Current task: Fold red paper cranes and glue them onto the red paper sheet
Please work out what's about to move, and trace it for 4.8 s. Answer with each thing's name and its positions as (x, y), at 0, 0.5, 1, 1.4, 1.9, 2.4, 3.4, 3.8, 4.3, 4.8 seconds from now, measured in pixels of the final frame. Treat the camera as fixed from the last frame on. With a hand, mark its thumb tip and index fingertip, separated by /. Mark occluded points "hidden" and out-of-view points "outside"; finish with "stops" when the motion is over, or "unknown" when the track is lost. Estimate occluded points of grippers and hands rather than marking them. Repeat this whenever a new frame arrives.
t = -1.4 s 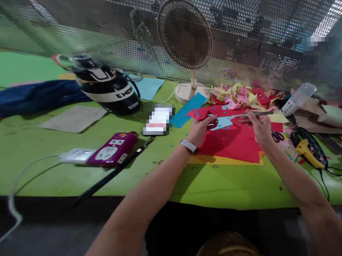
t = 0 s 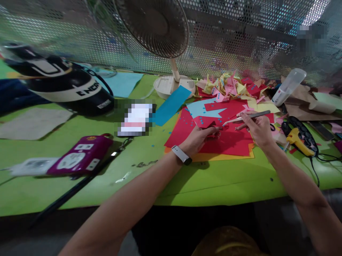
metal tweezers: (249, 117) (247, 118) (247, 119) (247, 119) (244, 131) (241, 135) (248, 118) stops
right hand: (239, 113)/(238, 117) (239, 114)/(237, 118) (238, 115)/(237, 118) (239, 113)/(238, 118) (234, 131)/(228, 129) (233, 134)/(225, 129) (242, 113)/(241, 116) stops

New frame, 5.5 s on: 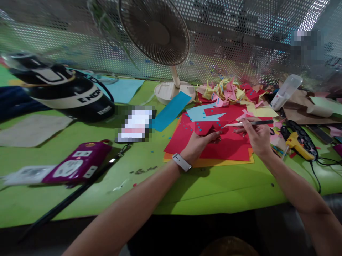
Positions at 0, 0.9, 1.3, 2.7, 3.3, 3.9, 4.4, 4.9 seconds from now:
metal tweezers: (248, 124) (249, 124) (249, 124) (246, 131) (247, 123) (256, 118) (242, 124) (241, 125)
right hand: (242, 119)/(241, 121) (243, 119)/(241, 122) (242, 120)/(241, 122) (237, 130)/(233, 131) (244, 118)/(241, 120) (257, 112)/(251, 115) (227, 131)/(234, 121) (226, 132)/(233, 122)

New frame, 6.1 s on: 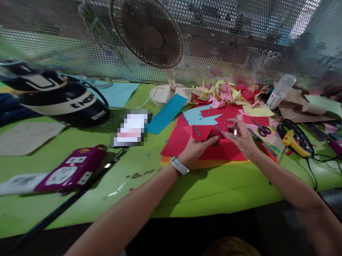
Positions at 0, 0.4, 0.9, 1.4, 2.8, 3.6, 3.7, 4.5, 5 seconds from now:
metal tweezers: (236, 129) (239, 126) (233, 128) (237, 131) (256, 117) hidden hidden (231, 131) (243, 121)
small red paper piece with blue dots: (204, 132) (203, 132) (205, 133) (209, 135) (231, 107) (244, 83) (244, 88) hidden hidden
left hand: (222, 137)/(218, 138) (222, 137)/(218, 138) (221, 139)/(217, 139) (224, 143)/(219, 144) (224, 141)/(223, 132) (223, 140)/(223, 139) (222, 138)/(221, 137) (219, 131)/(216, 139) (216, 128)/(212, 142)
right hand: (222, 134)/(226, 122) (227, 127)/(229, 120) (222, 136)/(222, 135) (223, 131)/(228, 139) (244, 113)/(244, 116) (251, 80)/(252, 81) (253, 79)/(252, 80) (238, 122)/(237, 130) (254, 110)/(258, 122)

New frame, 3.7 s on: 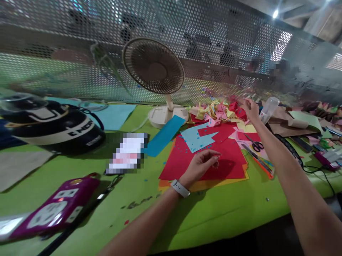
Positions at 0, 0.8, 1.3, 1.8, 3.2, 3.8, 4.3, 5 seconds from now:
metal tweezers: hidden (229, 150) (238, 140) (227, 154) (240, 137) (237, 140) (241, 146) (235, 156)
left hand: (220, 157)/(219, 156) (218, 152)/(215, 159) (216, 149)/(211, 162) (219, 150)/(220, 163) (234, 179)/(221, 189) (229, 177)/(234, 174) (230, 181)/(231, 161) (231, 178)/(229, 159)
right hand: (244, 100)/(243, 101) (234, 142)/(234, 149) (247, 131)/(252, 140) (233, 143)/(231, 152) (250, 131)/(236, 136) (234, 149)/(231, 146) (240, 157)/(235, 151) (240, 165)/(230, 165)

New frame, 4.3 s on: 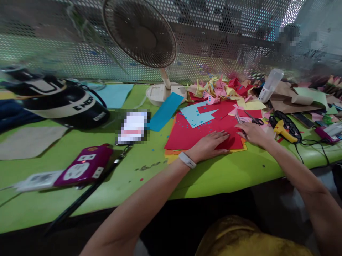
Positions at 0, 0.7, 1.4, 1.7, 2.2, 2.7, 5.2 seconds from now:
metal tweezers: (240, 122) (234, 131) (235, 129) (236, 128) (239, 143) (242, 148) (245, 115)
large red paper sheet: (207, 132) (207, 132) (209, 131) (210, 132) (201, 141) (201, 149) (200, 122)
left hand: (229, 152)/(230, 136) (229, 149)/(228, 134) (216, 142)/(216, 129) (208, 136)/(207, 122) (170, 143)/(159, 152) (176, 148)/(170, 150) (171, 115)/(172, 108)
right hand: (238, 133)/(234, 128) (239, 140)/(229, 140) (240, 138)/(231, 140) (241, 137)/(232, 139) (246, 152)/(232, 152) (243, 154)/(234, 153) (244, 125)/(235, 123)

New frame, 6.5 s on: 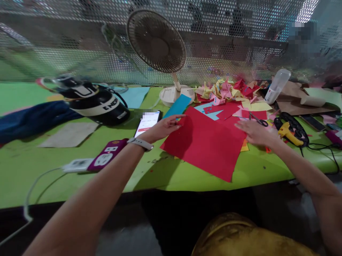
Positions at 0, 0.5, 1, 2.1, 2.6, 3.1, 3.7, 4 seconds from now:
large red paper sheet: (206, 142) (206, 141) (222, 129) (213, 120) (213, 119) (213, 121) (220, 133) (225, 120)
left hand: (184, 127)/(187, 118) (184, 124)/(187, 111) (196, 120)/(196, 110) (182, 111)/(199, 115) (189, 109)/(203, 108) unknown
right hand: (247, 136)/(235, 127) (234, 151)/(227, 132) (235, 118)/(235, 114) (240, 117)/(236, 111) (238, 123)/(231, 118) (237, 125)/(229, 122) (233, 125)/(228, 119) (237, 120)/(238, 114)

